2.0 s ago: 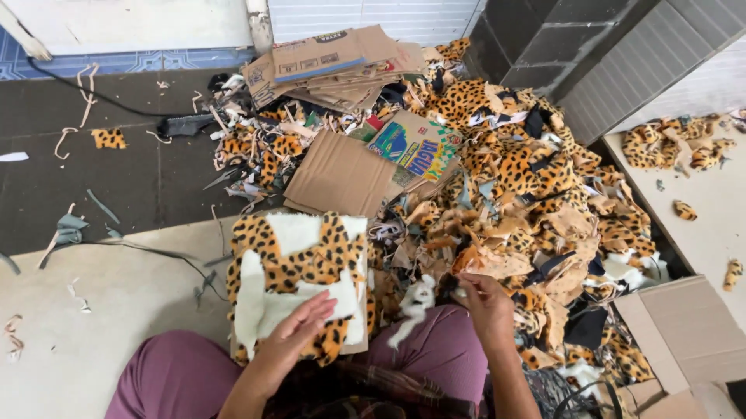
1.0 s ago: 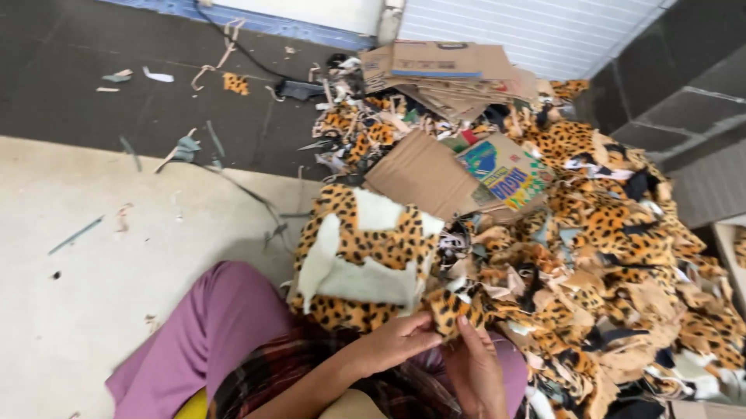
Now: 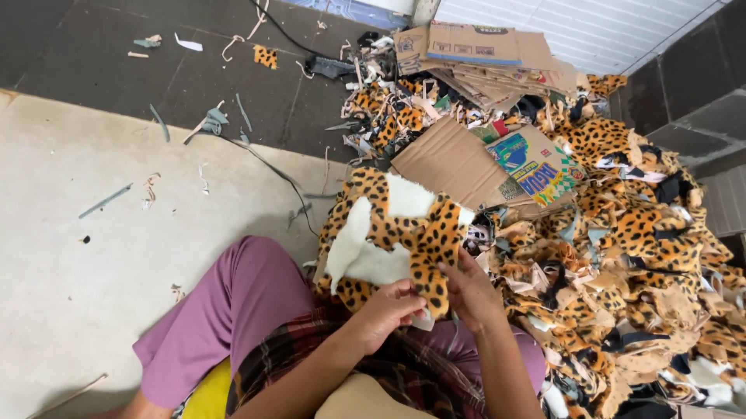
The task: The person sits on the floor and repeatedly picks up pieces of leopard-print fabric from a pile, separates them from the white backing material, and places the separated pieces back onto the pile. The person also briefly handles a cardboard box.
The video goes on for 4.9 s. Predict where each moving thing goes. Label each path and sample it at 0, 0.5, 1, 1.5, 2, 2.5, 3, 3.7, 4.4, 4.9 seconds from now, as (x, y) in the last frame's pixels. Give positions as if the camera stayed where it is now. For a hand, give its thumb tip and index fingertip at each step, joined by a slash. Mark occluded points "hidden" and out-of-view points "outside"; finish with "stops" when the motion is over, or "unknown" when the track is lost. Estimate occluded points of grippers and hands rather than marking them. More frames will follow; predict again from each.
small leopard-print fabric scrap: hidden hidden hidden hidden hidden hidden (650, 418) (439, 321) (409, 217) (406, 214)
left hand: (421, 301)/(427, 296) (404, 303)/(413, 293) (427, 292)/(419, 254) (424, 297)/(422, 257) (436, 302)/(434, 259) (581, 402)/(606, 371) (597, 407)/(600, 376) (426, 307)/(437, 291) (402, 223)/(395, 192) (402, 237)/(403, 209)
right hand: (443, 268)/(443, 245) (456, 264)/(462, 251) (434, 234)/(453, 210) (415, 240)/(434, 216) (432, 241)/(450, 214) (624, 394)/(638, 389) outside (462, 323)/(457, 327) (418, 238)/(423, 214) (408, 244)/(414, 219)

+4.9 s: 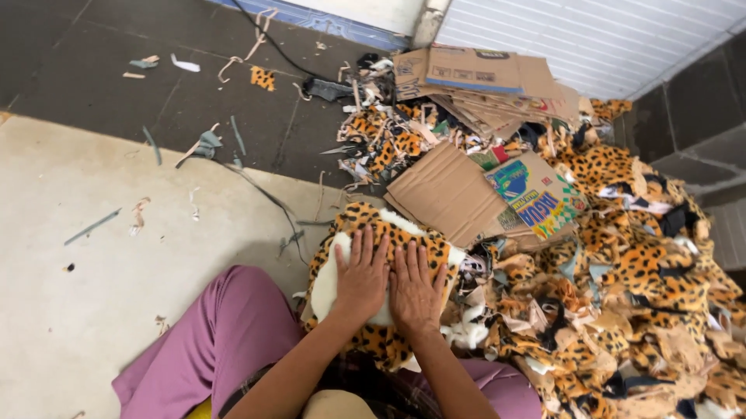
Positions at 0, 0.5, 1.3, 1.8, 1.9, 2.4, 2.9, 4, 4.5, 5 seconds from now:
irregular leopard-print fabric piece: hidden hidden (564, 404) (527, 397) (515, 395) (441, 392) (397, 337) (349, 261) (357, 256) (365, 263)
left hand: (385, 267)/(386, 237) (416, 281)/(410, 250) (530, 418)/(523, 380) (515, 410)/(516, 386) (500, 415)/(513, 385) (431, 382)/(439, 374) (370, 346)/(377, 327) (339, 283)/(331, 260) (357, 295)/(340, 265) (365, 303)/(351, 270)
right hand: (391, 273)/(398, 248) (418, 283)/(423, 254) (556, 412)/(560, 417) outside/(501, 416) outside (469, 392)/(457, 376) (431, 324)/(432, 324) (357, 247)/(357, 244) (358, 247)/(364, 229) (364, 276)/(369, 245)

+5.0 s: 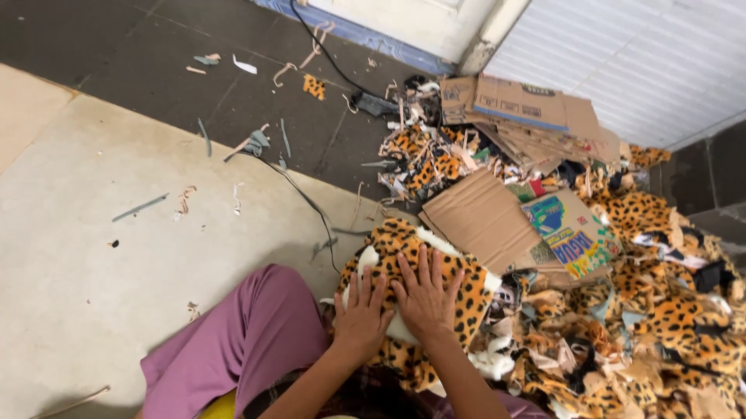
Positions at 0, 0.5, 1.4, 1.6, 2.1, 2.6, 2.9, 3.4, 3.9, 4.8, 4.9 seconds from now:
oblong leopard-print fabric piece: hidden hidden hidden hidden outside outside outside (512, 413) (441, 338) (438, 326) (438, 323)
left hand: (392, 311)/(381, 276) (402, 321)/(394, 279) (423, 342)/(419, 301) (487, 359)/(482, 317) outside/(597, 414) outside/(580, 401) outside/(563, 417) (478, 403)/(500, 376) (407, 369)/(411, 325) stops
right hand: (395, 284)/(404, 254) (408, 293)/(415, 262) (446, 351)/(462, 325) (517, 382)/(536, 358) outside outside outside (533, 401)/(519, 395) (466, 280)/(464, 277) (424, 291)/(442, 265) (423, 290)/(443, 264)

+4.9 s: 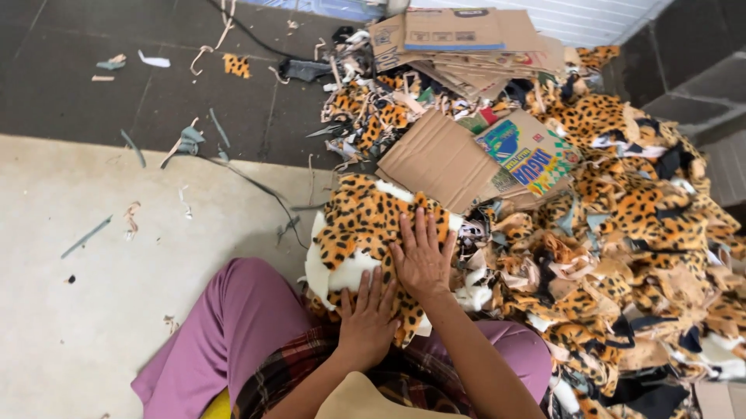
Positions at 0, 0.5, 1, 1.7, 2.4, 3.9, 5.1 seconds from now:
oblong leopard-print fabric piece: (410, 270) (428, 252) stops
wide leopard-print fabric piece: hidden hidden hidden (587, 351) (463, 350) (373, 224) (361, 230)
left hand: (399, 320)/(391, 281) (442, 319)/(432, 275) (531, 345)/(525, 312) (553, 323)/(545, 298) (414, 361)/(427, 344) (348, 247)/(330, 222) (284, 271)/(275, 252)
right hand: (392, 243)/(406, 215) (436, 249)/(446, 223) (567, 310)/(573, 296) (660, 346)/(650, 345) (491, 315)/(461, 301) (375, 247)/(377, 215) (312, 280)/(298, 260)

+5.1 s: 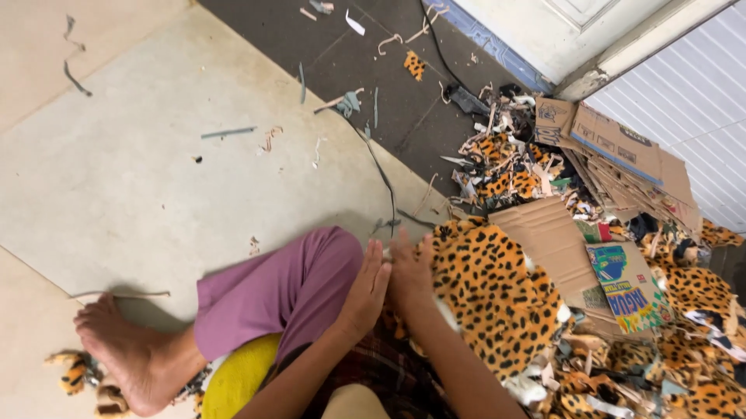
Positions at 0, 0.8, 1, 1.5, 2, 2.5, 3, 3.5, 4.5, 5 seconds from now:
elongated white fabric scrap: hidden (440, 326) (449, 335) (449, 308) (411, 265) (439, 321) (447, 331) stops
left hand: (387, 262)/(380, 239) (430, 330)/(440, 316) (446, 344)/(457, 327) (439, 305)/(452, 283) (379, 252)/(377, 235) (435, 327)/(432, 287) (436, 338)/(442, 302) (433, 338)/(444, 301) outside outside
right hand: (385, 281)/(381, 256) (483, 330)/(482, 328) (461, 339)/(454, 309) (459, 316)/(467, 304) (431, 279)/(428, 267) (468, 348)/(470, 331) (449, 317)/(467, 292) (452, 322)/(473, 295) outside outside

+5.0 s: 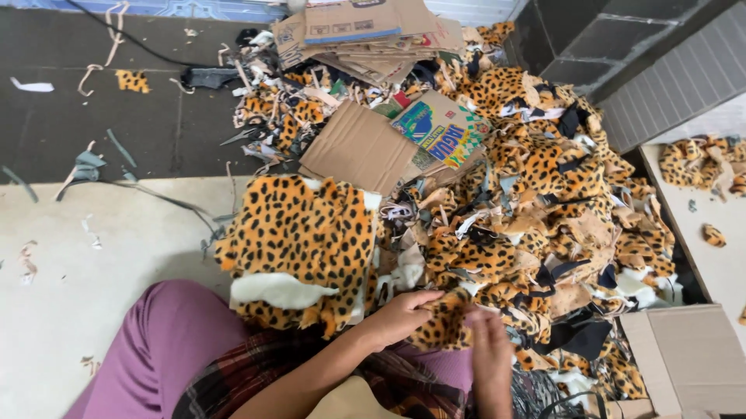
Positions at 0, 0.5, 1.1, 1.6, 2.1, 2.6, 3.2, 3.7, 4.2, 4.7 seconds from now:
rectangular leopard-print fabric piece: (445, 322) (463, 337) (348, 316) (327, 224) (318, 203) (323, 202) (331, 205) stops
left hand: (426, 317)/(439, 294) (430, 335)/(449, 299) (332, 317)/(340, 303) (303, 221)/(305, 210) (299, 193)/(292, 173) (326, 219)/(310, 195) (333, 218)/(318, 195) (475, 279)/(462, 256) (451, 275)/(441, 250) (465, 279)/(464, 236)
right hand: (476, 315)/(466, 315) (481, 333)/(492, 323) (370, 309)/(365, 292) (344, 211)/(350, 196) (341, 186)/(343, 174) (317, 233)/(323, 198) (331, 233)/(325, 199) (475, 264)/(491, 246) (501, 256)/(514, 248) (519, 273)/(519, 259)

